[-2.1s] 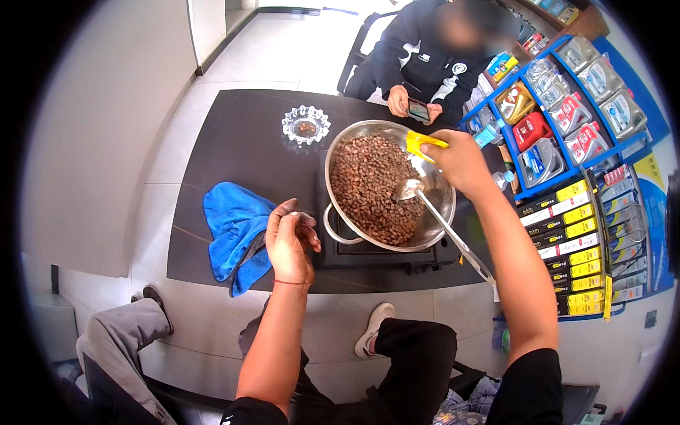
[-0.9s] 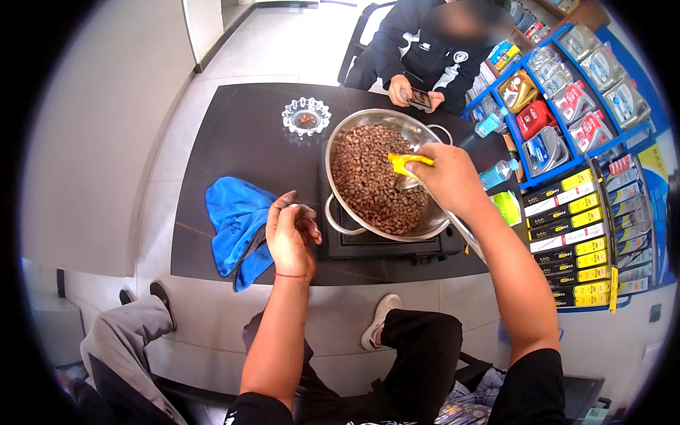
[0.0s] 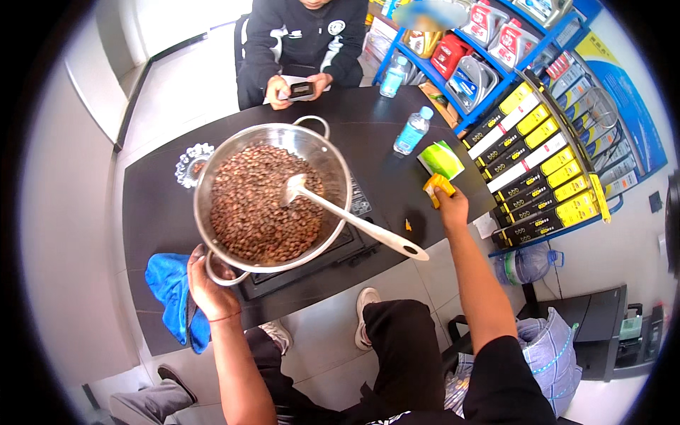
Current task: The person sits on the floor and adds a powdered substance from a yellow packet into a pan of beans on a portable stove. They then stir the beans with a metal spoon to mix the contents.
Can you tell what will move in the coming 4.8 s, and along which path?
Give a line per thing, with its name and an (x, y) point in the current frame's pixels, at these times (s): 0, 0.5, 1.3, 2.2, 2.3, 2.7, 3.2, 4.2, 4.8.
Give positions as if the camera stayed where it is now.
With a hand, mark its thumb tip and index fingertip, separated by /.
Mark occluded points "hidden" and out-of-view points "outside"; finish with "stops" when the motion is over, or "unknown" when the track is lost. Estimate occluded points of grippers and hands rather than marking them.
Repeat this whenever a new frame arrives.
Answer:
long metal spoon: (345, 216) (345, 216) (333, 208) (277, 251) (276, 231) (291, 173) (277, 255) (284, 224) (292, 151)
left hand: (199, 256)/(203, 242) (190, 266)/(193, 252) (233, 250)/(247, 257) (239, 256)/(246, 255) (242, 256)/(248, 256) (238, 254)/(252, 259) (245, 264)/(249, 259) (232, 264)/(245, 262) (252, 292)/(257, 294)
right hand: (436, 186)/(439, 184) (442, 189)/(445, 194) (377, 249)/(387, 235) (359, 287)/(329, 256) (348, 267)/(325, 241) (328, 198)/(313, 178) (375, 289)/(342, 265) (369, 238)/(342, 226) (393, 179)/(363, 164)

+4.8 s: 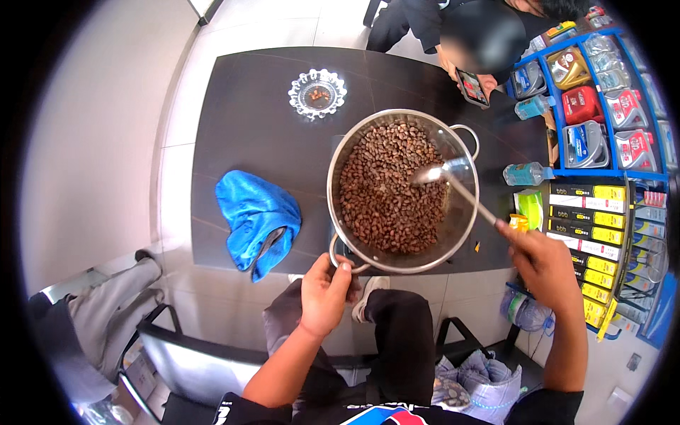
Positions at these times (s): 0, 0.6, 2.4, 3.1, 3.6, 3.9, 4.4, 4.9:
long metal spoon: (465, 194) (485, 225) hidden (476, 71) (476, 71) (476, 71) hidden hidden
steel pan of beans: (402, 191) (415, 194) (427, 192) (427, 192) (427, 192) (427, 192) (427, 192) hidden
left hand: (347, 263)/(350, 266) (374, 284)/(375, 289) unknown
right hand: (510, 251)/(499, 224) (469, 290)/(467, 261) unknown

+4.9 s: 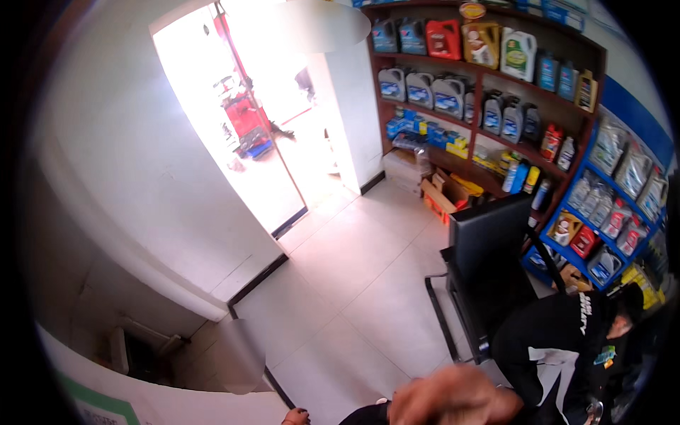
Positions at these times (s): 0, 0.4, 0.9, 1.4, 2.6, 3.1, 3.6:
glass door: (239, 133) (239, 133) (239, 133) (204, 115) hidden hidden hidden
left hand: (306, 414)/(306, 413) (291, 349)/(292, 353) (286, 231)/(283, 235) (267, 134)/(262, 133) (257, 136)/(257, 139) (273, 113)/(273, 116) (277, 101)/(277, 103)
right hand: (431, 413)/(393, 415) (344, 199)/(341, 204) (295, 122)/(294, 125) (281, 105)/(280, 107) (287, 90)/(287, 91) (296, 75)/(296, 76) (291, 65)/(290, 66)

